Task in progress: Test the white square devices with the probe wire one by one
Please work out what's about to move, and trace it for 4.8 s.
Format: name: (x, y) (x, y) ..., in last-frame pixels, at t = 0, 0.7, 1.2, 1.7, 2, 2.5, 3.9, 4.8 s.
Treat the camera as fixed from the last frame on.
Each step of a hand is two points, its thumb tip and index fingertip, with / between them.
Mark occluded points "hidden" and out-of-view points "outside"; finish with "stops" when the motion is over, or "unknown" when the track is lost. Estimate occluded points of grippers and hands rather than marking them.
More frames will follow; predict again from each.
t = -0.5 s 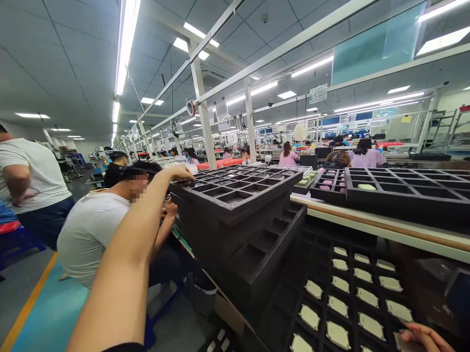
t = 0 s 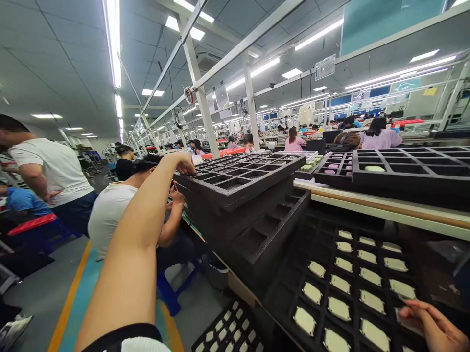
white square device: hidden (345, 302) (375, 292) (376, 296) stops
thin probe wire: hidden outside outside (448, 342) (447, 341) (445, 341) outside outside
left hand: (202, 154)/(199, 158) (342, 297)/(353, 284) (373, 293)/(378, 285) (378, 300)/(384, 291) (378, 301)/(385, 292) stops

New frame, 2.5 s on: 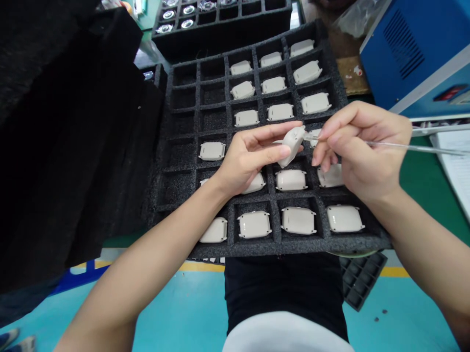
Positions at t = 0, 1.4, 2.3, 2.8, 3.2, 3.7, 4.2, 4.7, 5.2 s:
white square device: (292, 145) (348, 122) hidden hidden hidden hidden hidden hidden (138, 82)
thin probe wire: (413, 148) outside outside outside outside outside outside outside outside
left hand: (298, 150)/(300, 124) (296, 149)/(301, 124) (298, 152)/(303, 125) (296, 151)/(302, 124) (297, 154)/(304, 125) (297, 153)/(302, 125) (297, 151)/(303, 124) (298, 154)/(303, 126) (151, 86)/(177, 80)
right hand: (325, 132)/(320, 140) (327, 140)/(322, 142) (329, 142)/(323, 143) (330, 142)/(323, 144) (329, 144)/(322, 144) (329, 141)/(322, 143) (329, 142)/(323, 144) (327, 144)/(321, 145) (345, 130)/(338, 132)

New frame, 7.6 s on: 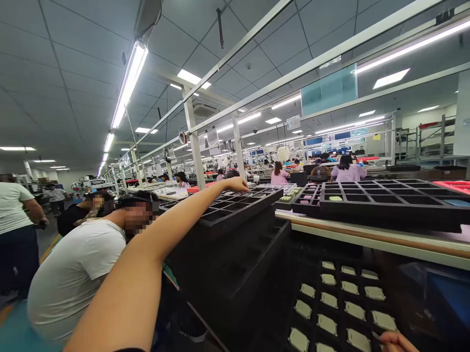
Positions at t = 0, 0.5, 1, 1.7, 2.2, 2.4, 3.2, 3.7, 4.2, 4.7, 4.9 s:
white square device: hidden hidden (322, 338) (353, 325) (358, 347) (355, 338) stops
thin probe wire: hidden (385, 337) outside outside outside outside outside outside outside outside outside

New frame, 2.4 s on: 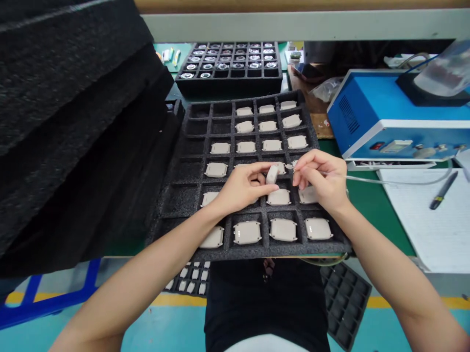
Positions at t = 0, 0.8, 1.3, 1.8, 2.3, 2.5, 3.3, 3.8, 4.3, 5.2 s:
white square device: (272, 175) (276, 175) (276, 175) (276, 176) (275, 175) (275, 175) (281, 173) stops
thin probe wire: (370, 181) (361, 179) (359, 179) (358, 179) (357, 180) (355, 179) (366, 178) (374, 177) stops
right hand: (301, 168)/(297, 172) (295, 172)/(294, 179) (294, 172)/(293, 178) (292, 172)/(292, 178) (294, 172)/(293, 178) (292, 172)/(292, 179) (297, 177)/(294, 176) stops

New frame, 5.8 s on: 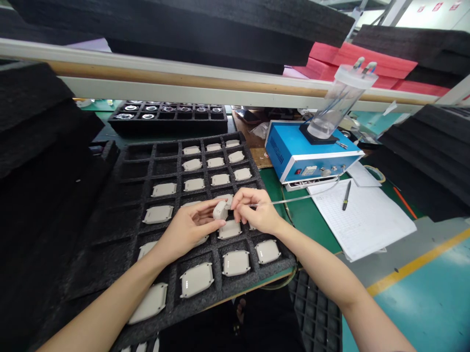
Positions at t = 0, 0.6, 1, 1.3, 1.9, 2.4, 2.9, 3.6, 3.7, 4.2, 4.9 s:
white square device: (220, 210) (220, 211) (221, 210) (170, 185) (166, 167) stops
white square device: hidden hidden hidden hidden hidden hidden hidden hidden hidden (202, 179) (213, 199)
thin probe wire: (292, 199) (293, 200) (293, 199) (300, 203) (299, 203) (299, 202) (261, 200) (300, 199) (301, 201) (302, 200) (300, 205)
left hand: (228, 221)/(228, 199) (228, 221)/(229, 200) (229, 222)/(228, 202) (171, 189)/(175, 185) (164, 159)/(161, 161) unknown
right hand: (240, 210)/(235, 210) (239, 211)/(234, 210) (239, 210)/(234, 210) (250, 193)/(246, 195) (245, 201)/(242, 202) (241, 200)/(240, 202) (235, 202)/(234, 205) (239, 203)/(235, 206) (239, 203)/(235, 207) (240, 202)/(237, 205) (238, 206)/(237, 210)

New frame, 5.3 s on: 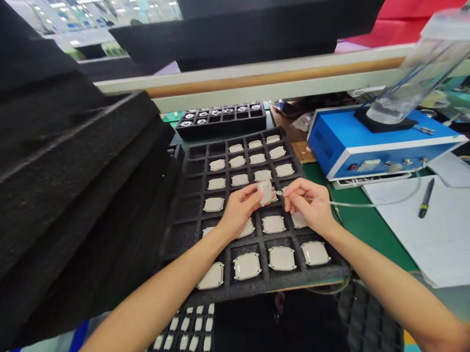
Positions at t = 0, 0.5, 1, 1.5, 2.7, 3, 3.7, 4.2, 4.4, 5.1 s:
white square device: (265, 193) (253, 194) (260, 200) (264, 198) (268, 200) stops
thin probe wire: (356, 205) (348, 201) (346, 200) (343, 200) (335, 200) (333, 199) (331, 200) (342, 198) (346, 197) (348, 198)
left hand: (265, 191)/(270, 185) (264, 195)/(264, 186) (262, 208)/(267, 194) (272, 203)/(271, 185) (274, 204)/(274, 188) stops

